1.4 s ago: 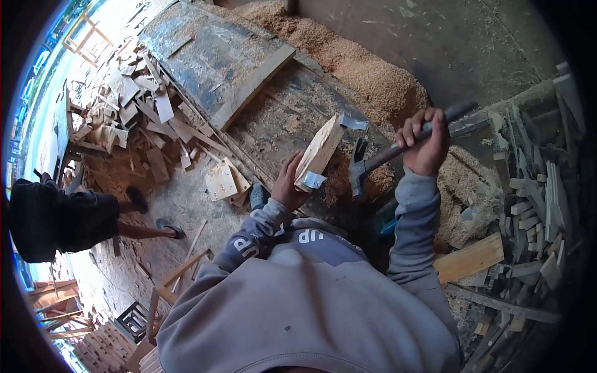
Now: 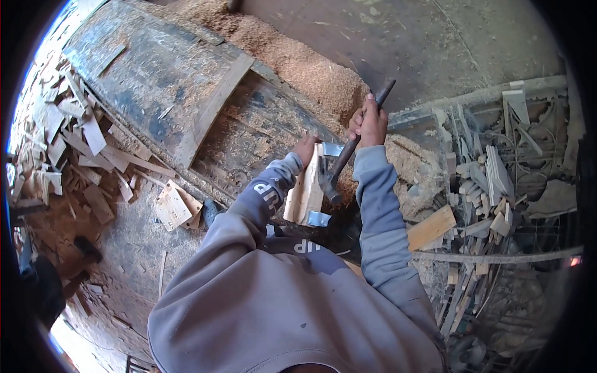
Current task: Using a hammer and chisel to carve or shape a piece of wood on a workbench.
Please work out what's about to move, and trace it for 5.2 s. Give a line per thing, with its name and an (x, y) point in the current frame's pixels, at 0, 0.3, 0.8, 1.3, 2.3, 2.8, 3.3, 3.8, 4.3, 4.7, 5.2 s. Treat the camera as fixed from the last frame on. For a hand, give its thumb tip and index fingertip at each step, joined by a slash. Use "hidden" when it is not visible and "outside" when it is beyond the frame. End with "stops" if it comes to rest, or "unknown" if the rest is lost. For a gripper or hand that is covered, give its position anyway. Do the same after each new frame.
claw hammer with dark handle: (349, 149) (348, 147) (351, 142) (353, 156) (374, 186) (352, 169) (345, 161) (343, 165) (348, 156) (352, 148) (362, 154)
left hand: (318, 136)/(320, 141) (319, 141)/(322, 145) (320, 151)/(323, 150) (320, 148)/(324, 145) (340, 161)/(340, 147) (321, 150)/(329, 140) (332, 150)/(336, 142) (334, 148)/(334, 145) (329, 135)/(333, 134) (321, 143)/(325, 148) (325, 153)/(327, 151)
right hand: (372, 94)/(367, 110) (369, 92)/(365, 109) (367, 89)/(364, 105) (370, 100)/(366, 113) (395, 131)/(388, 149) (383, 103)/(375, 115) (363, 89)/(360, 103) (370, 84)/(364, 101) (373, 85)/(364, 104) (374, 81)/(372, 99) (388, 97)/(386, 118)

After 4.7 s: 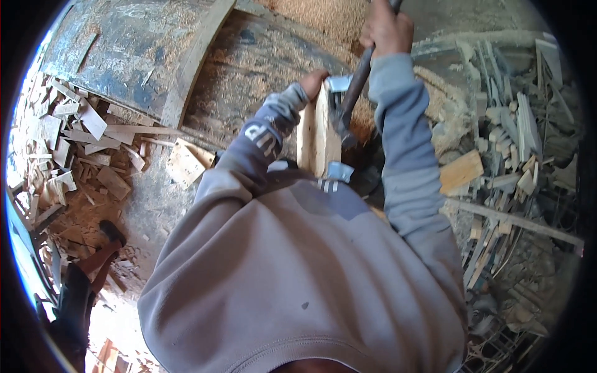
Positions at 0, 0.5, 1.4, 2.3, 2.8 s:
claw hammer with dark handle: (359, 79) (370, 86) (379, 83) (374, 78) (349, 45)
wooden block with metal brackets: (319, 132) (320, 137) (327, 139) (329, 137) (312, 118)
left hand: (327, 76)/(333, 82) (332, 87)/(336, 85) (337, 87)/(338, 87) (333, 83)/(335, 82) (312, 63)/(316, 63)
right hand: outside/(379, 18) (399, 12)/(399, 39) (402, 15)/(402, 39) (397, 3)/(399, 22) outside

